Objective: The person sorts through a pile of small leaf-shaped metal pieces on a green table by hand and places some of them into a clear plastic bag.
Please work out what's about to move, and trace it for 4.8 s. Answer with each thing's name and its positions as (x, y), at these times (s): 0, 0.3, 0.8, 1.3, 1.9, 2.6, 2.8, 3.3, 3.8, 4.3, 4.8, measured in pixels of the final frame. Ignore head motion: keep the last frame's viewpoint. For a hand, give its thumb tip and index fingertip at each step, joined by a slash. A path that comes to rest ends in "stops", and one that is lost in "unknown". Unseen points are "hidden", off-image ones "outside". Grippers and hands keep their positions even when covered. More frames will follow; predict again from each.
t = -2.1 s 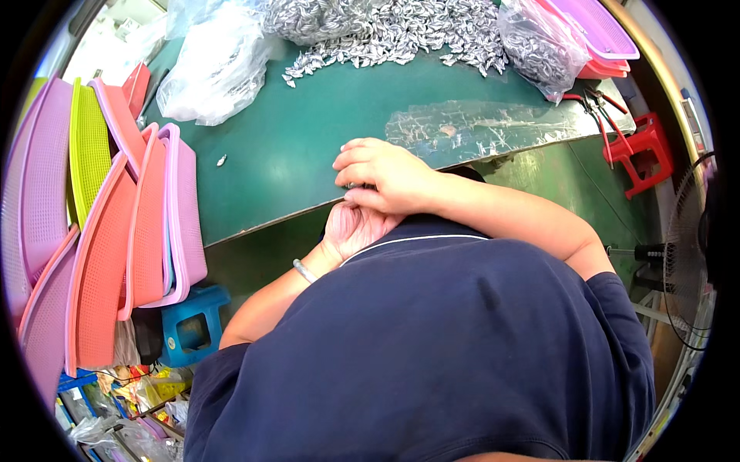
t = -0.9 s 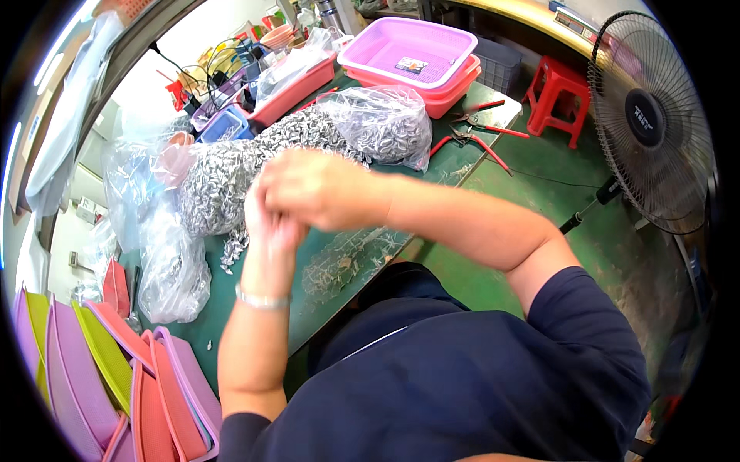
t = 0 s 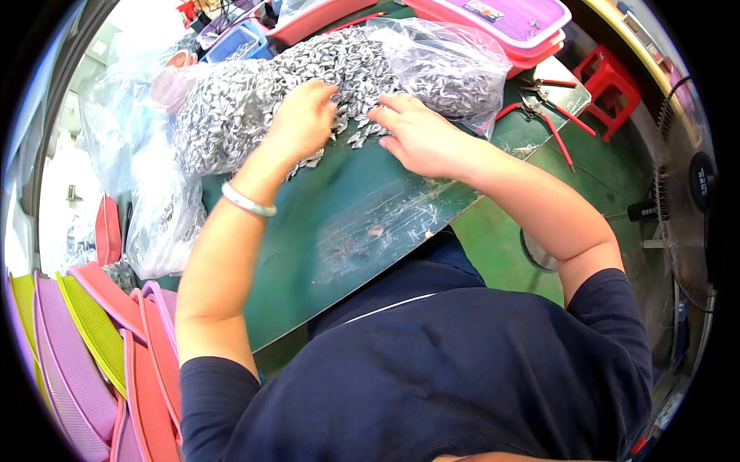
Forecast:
left hand: (332, 105)/(333, 88) (332, 149)/(335, 122) (299, 203)/(287, 171) (294, 221)/(278, 188) (283, 214)/(275, 197) (281, 212)/(276, 200) (277, 212)/(274, 202) (278, 217)/(276, 207) (283, 219)/(283, 208) (295, 229)/(285, 221) (293, 235)/(284, 227)
right hand: (384, 143)/(372, 116) (356, 160)/(348, 124) (319, 183)/(294, 163) (307, 196)/(288, 188) (316, 201)/(297, 193) (320, 189)/(310, 188) (314, 196)/(303, 196) (313, 199)/(301, 193) (307, 204)/(296, 199) (302, 209)/(291, 208) (316, 201)/(299, 201)

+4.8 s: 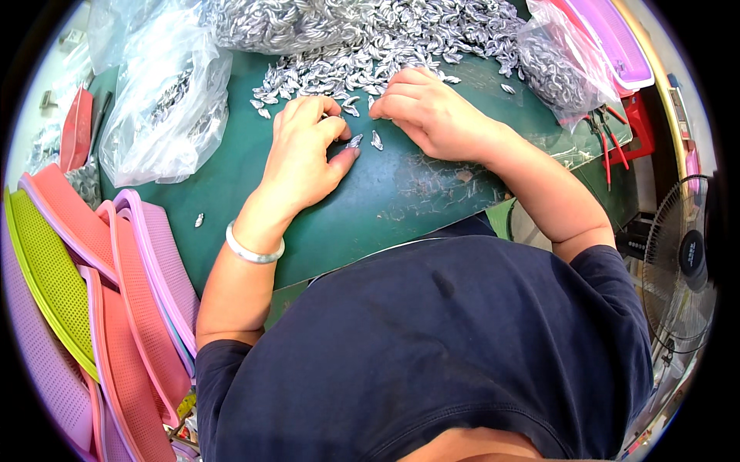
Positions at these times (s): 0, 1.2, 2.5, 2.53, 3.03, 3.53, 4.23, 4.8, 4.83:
small leaf-shaped metal piece: (354, 141) (343, 165) (343, 165) (343, 165) (343, 165) hidden hidden hidden hidden
left hand: (348, 153)/(342, 141) (324, 159)/(324, 155) (319, 140)/(322, 130) (319, 140)/(322, 129) (316, 137)/(324, 124) (355, 155)/(355, 142) (340, 150)/(341, 143) (362, 134)/(372, 117) (362, 135)/(372, 118)
right hand: (396, 122)/(378, 114) (380, 122)/(368, 116) (378, 130)/(368, 128) (384, 132)/(374, 130) (403, 128)/(392, 126) (397, 103)/(384, 101) (383, 133)/(358, 129) (426, 132)/(405, 124) (425, 131)/(404, 122)

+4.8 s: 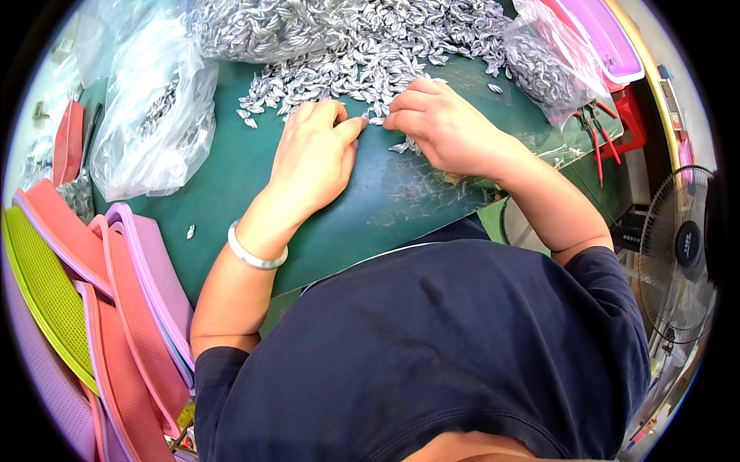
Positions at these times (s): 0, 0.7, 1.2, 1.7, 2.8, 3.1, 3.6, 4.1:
left hand: (348, 141)/(358, 124) (347, 154)/(348, 146) (343, 159)/(348, 149) (368, 151)/(376, 128) (360, 154)/(367, 136) (366, 153)/(375, 138) (350, 154)/(352, 144) (363, 146)/(373, 129)
right hand: (412, 134)/(390, 127) (382, 131)/(386, 126) (389, 118)/(374, 113) (410, 108)/(382, 99) (391, 124)/(369, 120) (408, 112)/(386, 104) (404, 110)/(380, 101) (410, 111)/(386, 103)

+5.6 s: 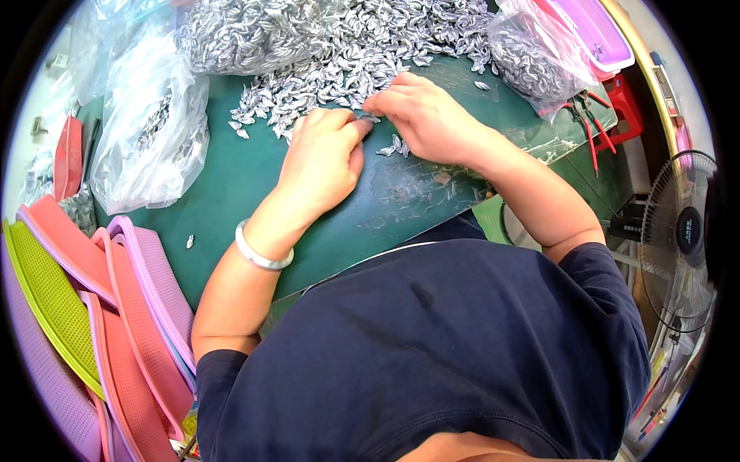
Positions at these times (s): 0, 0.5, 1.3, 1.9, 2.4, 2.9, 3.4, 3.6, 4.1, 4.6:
left hand: (352, 144)/(364, 130) (366, 166)/(381, 155) (360, 140)/(355, 131) (356, 145)/(360, 133) (336, 171)/(340, 163) (344, 142)/(347, 122) (345, 142)/(348, 125) (349, 147)/(355, 133) (354, 154)/(357, 144) (342, 155)/(345, 145)
right hand: (391, 113)/(371, 108) (390, 121)/(368, 115) (405, 116)/(387, 112) (407, 105)/(383, 99) (395, 114)/(374, 105) (384, 108)/(362, 104) (392, 116)/(366, 112) (388, 124)/(364, 119) (400, 108)/(374, 97) (399, 117)/(374, 112)

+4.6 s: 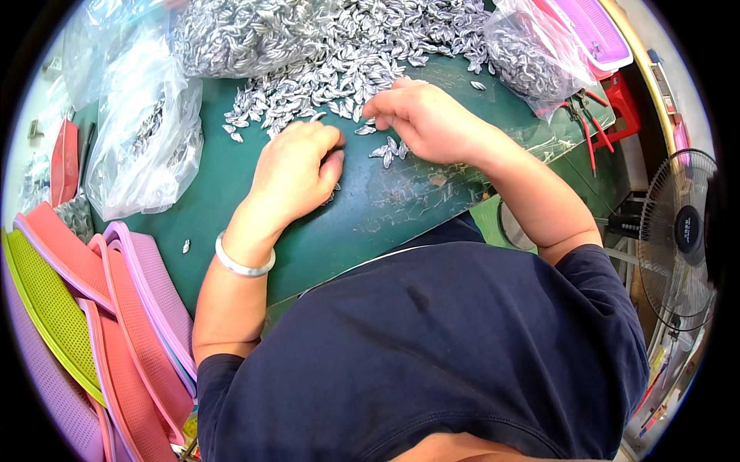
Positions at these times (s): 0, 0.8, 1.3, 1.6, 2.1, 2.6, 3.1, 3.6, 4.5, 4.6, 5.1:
left hand: (337, 157)/(340, 147) (346, 160)/(350, 151) (345, 150)/(355, 130) (344, 150)/(355, 131) (328, 140)/(337, 129) (338, 144)/(350, 125) (335, 142)/(341, 116) (329, 138)/(338, 121) (337, 143)/(349, 123) (337, 143)/(349, 125) (325, 136)/(337, 123)
right hand: (394, 119)/(369, 114) (390, 115)/(371, 108) (371, 119)/(356, 114) (378, 119)/(361, 113) (380, 133)/(357, 130) (377, 113)/(356, 107) (366, 113)/(348, 107) (368, 113)/(346, 106) (379, 108)/(353, 104) (382, 109)/(355, 103) (382, 113)/(356, 109)

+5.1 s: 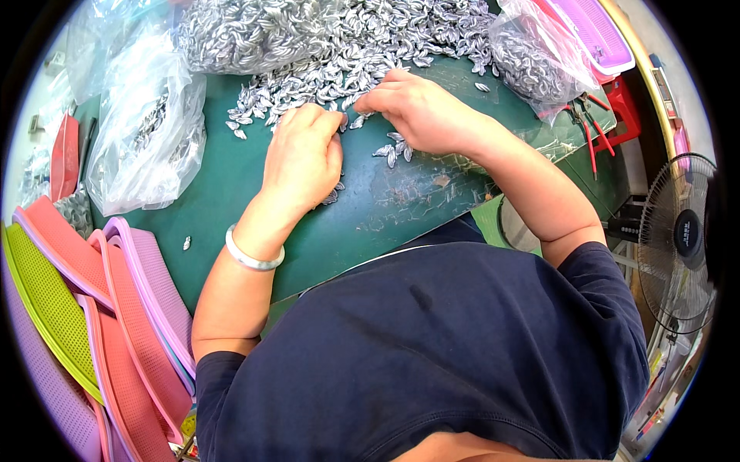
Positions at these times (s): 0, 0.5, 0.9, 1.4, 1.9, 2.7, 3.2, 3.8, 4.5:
left hand: (329, 135)/(341, 121) (329, 155)/(346, 143) (305, 163)/(321, 159) (317, 156)/(335, 146) (340, 159)/(363, 143) (359, 158)/(363, 147) (381, 153)/(389, 141) (371, 139)/(377, 128) (361, 135)/(371, 125)
right hand: (387, 113)/(361, 108) (388, 139)/(352, 132) (371, 130)/(342, 122) (396, 125)/(386, 130) (393, 123)/(362, 115) (424, 128)/(408, 116) (421, 135)/(401, 123) (418, 120)/(395, 103) (399, 110)/(379, 100)

